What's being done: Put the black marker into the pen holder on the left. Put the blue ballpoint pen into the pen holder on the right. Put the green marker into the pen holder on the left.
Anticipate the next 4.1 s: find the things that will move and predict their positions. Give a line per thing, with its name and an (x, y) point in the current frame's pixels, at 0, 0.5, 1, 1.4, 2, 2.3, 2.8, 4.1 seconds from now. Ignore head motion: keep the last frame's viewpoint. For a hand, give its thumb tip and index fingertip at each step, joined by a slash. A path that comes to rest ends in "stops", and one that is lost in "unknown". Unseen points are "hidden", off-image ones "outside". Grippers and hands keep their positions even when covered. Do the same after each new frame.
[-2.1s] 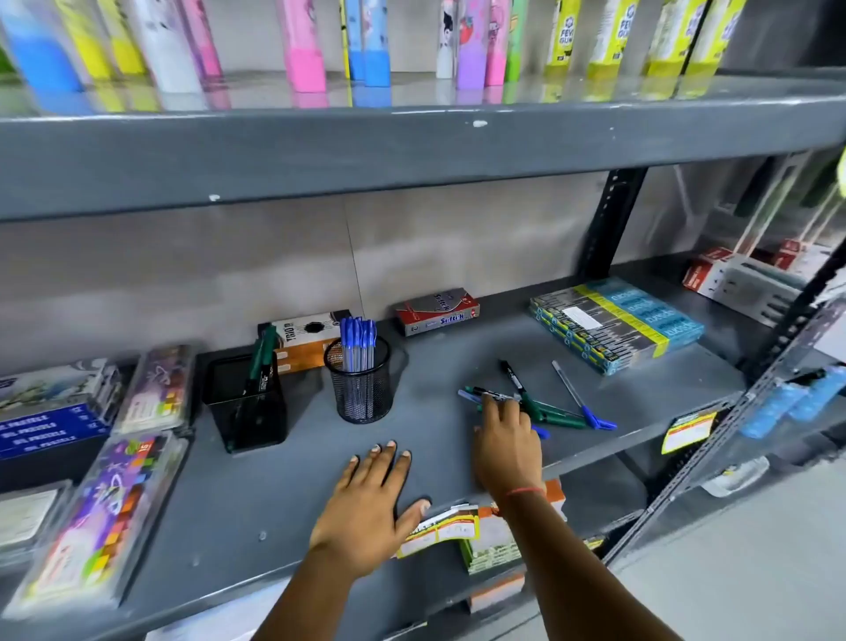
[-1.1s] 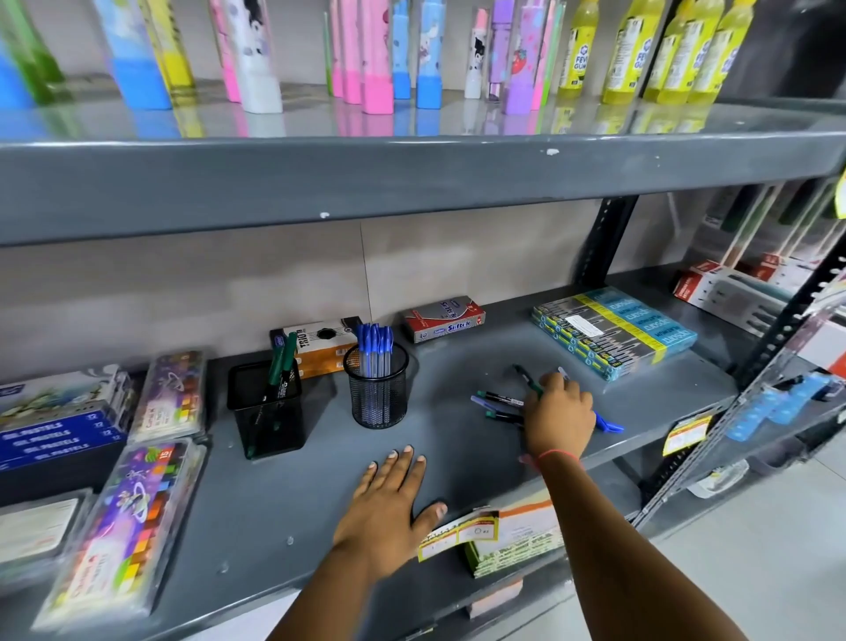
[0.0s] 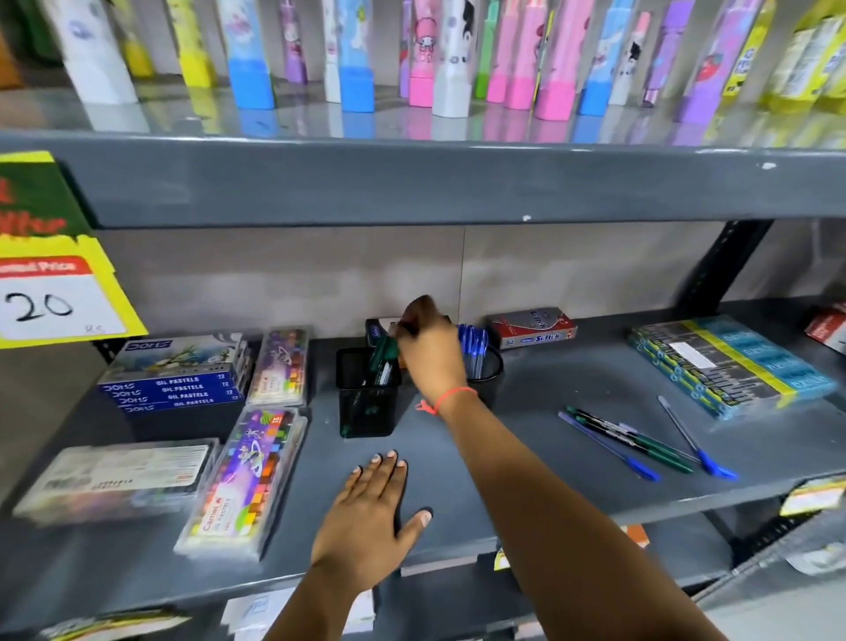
blue ballpoint pen: (609, 447) (616, 448) (568, 407) (506, 352) hidden hidden hidden hidden
green marker: (632, 441) (632, 441) (632, 441) (632, 441) (632, 441) (632, 441) (591, 501) (584, 382)
green marker: (645, 440) (645, 440) (645, 440) (645, 440) (645, 440) (634, 447) (528, 461) (489, 430)
right hand: (398, 329)/(403, 324) (592, 425)/(591, 416) (579, 425)/(581, 409) (520, 320)/(522, 305) (578, 404)/(580, 391) (587, 435)/(586, 419) (502, 464)/(488, 440) (542, 385)/(558, 363)

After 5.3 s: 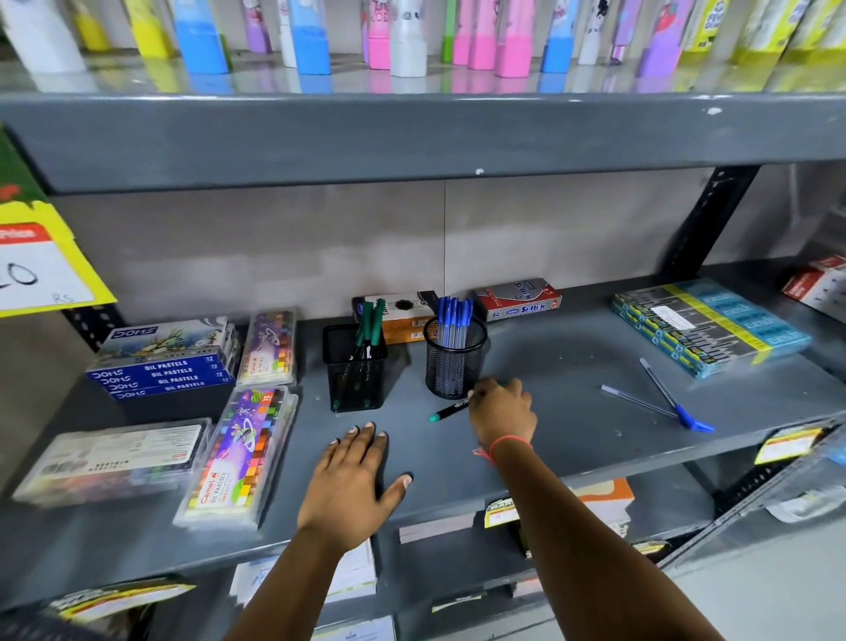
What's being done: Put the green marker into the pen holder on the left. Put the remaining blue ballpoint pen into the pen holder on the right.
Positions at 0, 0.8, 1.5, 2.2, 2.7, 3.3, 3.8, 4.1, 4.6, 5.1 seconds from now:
green marker: (463, 403) (470, 292) hidden hidden hidden hidden hidden hidden hidden hidden
blue ballpoint pen: (657, 408) (657, 408) (657, 408) (601, 417) (565, 400) (520, 284) hidden hidden hidden hidden
blue ballpoint pen: (666, 393) (666, 393) (666, 393) (666, 393) (666, 393) (666, 393) (613, 369) (585, 378) (517, 295) hidden
left hand: (414, 472)/(384, 430) (413, 475)/(384, 420) (413, 476)/(385, 422) (471, 464)/(450, 421) (486, 468)/(462, 419) (484, 467)/(461, 416) (484, 468)/(463, 417) (485, 464)/(462, 418) (483, 462)/(461, 415) (472, 436)/(418, 377)
right hand: (477, 392)/(479, 391) (465, 303)/(527, 255) (517, 352)/(521, 326) (573, 411)/(566, 401) (542, 417)/(543, 400) (499, 299)/(515, 263) (578, 389)/(589, 383) (595, 398)/(590, 385) (525, 283)/(536, 245) (493, 314)/(504, 285)

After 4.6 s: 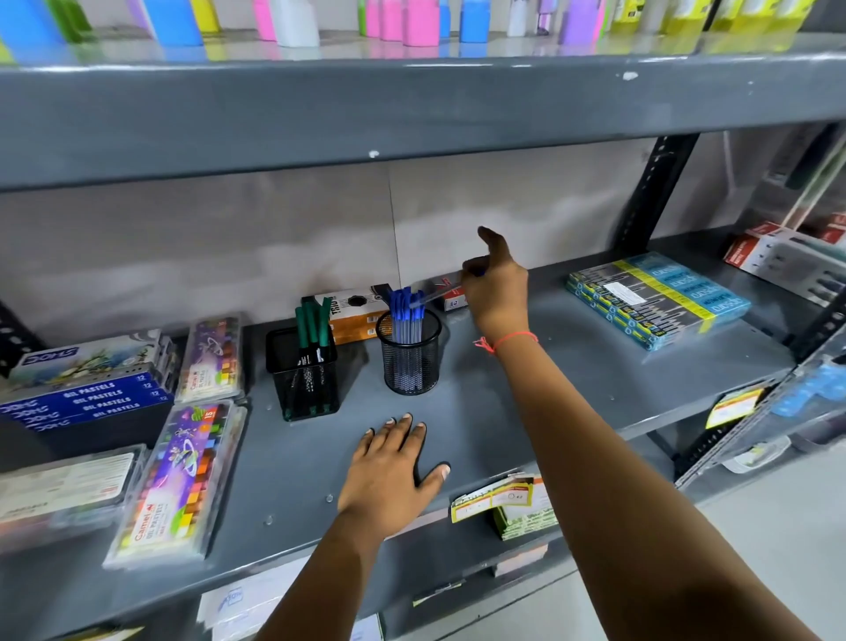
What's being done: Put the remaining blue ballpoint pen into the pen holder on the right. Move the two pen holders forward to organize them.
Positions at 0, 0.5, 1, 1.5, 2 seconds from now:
square black mesh pen holder: (303, 374) (303, 374) (302, 369) (320, 412) (328, 451)
round black mesh pen holder: (410, 354) (410, 354) (411, 347) (430, 384) (449, 417)
left hand: (444, 458)/(421, 412) (429, 434)/(370, 377) (341, 381)/(256, 378) (365, 433)/(295, 429) (375, 472)/(300, 470)
right hand: (474, 271)/(483, 230) (445, 305)/(455, 274) (373, 380)/(446, 333) (409, 417)/(449, 358) (428, 456)/(469, 385)

